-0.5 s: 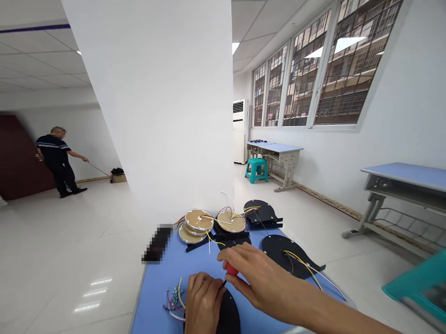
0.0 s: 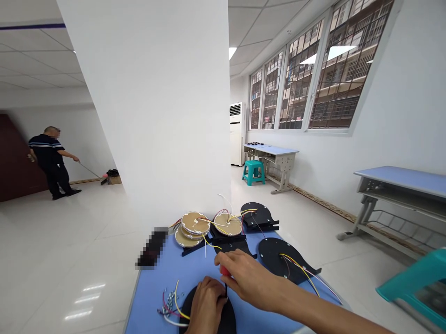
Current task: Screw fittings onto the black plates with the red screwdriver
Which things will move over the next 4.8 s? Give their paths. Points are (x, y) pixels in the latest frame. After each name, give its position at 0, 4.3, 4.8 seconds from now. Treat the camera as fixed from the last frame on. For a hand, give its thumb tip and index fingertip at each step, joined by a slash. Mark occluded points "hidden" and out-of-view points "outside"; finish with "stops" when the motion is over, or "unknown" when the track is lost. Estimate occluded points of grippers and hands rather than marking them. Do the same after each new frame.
red-handled screwdriver: (225, 273) (220, 266) (223, 264)
right hand: (227, 274)/(217, 271) (217, 269)/(216, 262) (220, 265)/(219, 261)

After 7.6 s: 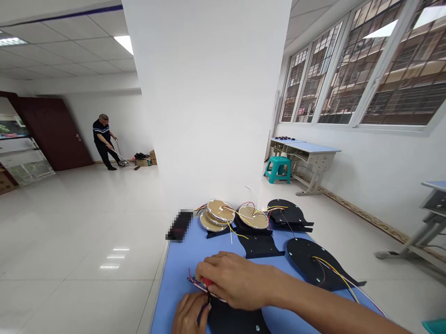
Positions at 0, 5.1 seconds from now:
left hand: (208, 300)/(210, 297) (237, 254)/(244, 253)
right hand: (210, 286)/(200, 283) (273, 258)/(257, 251)

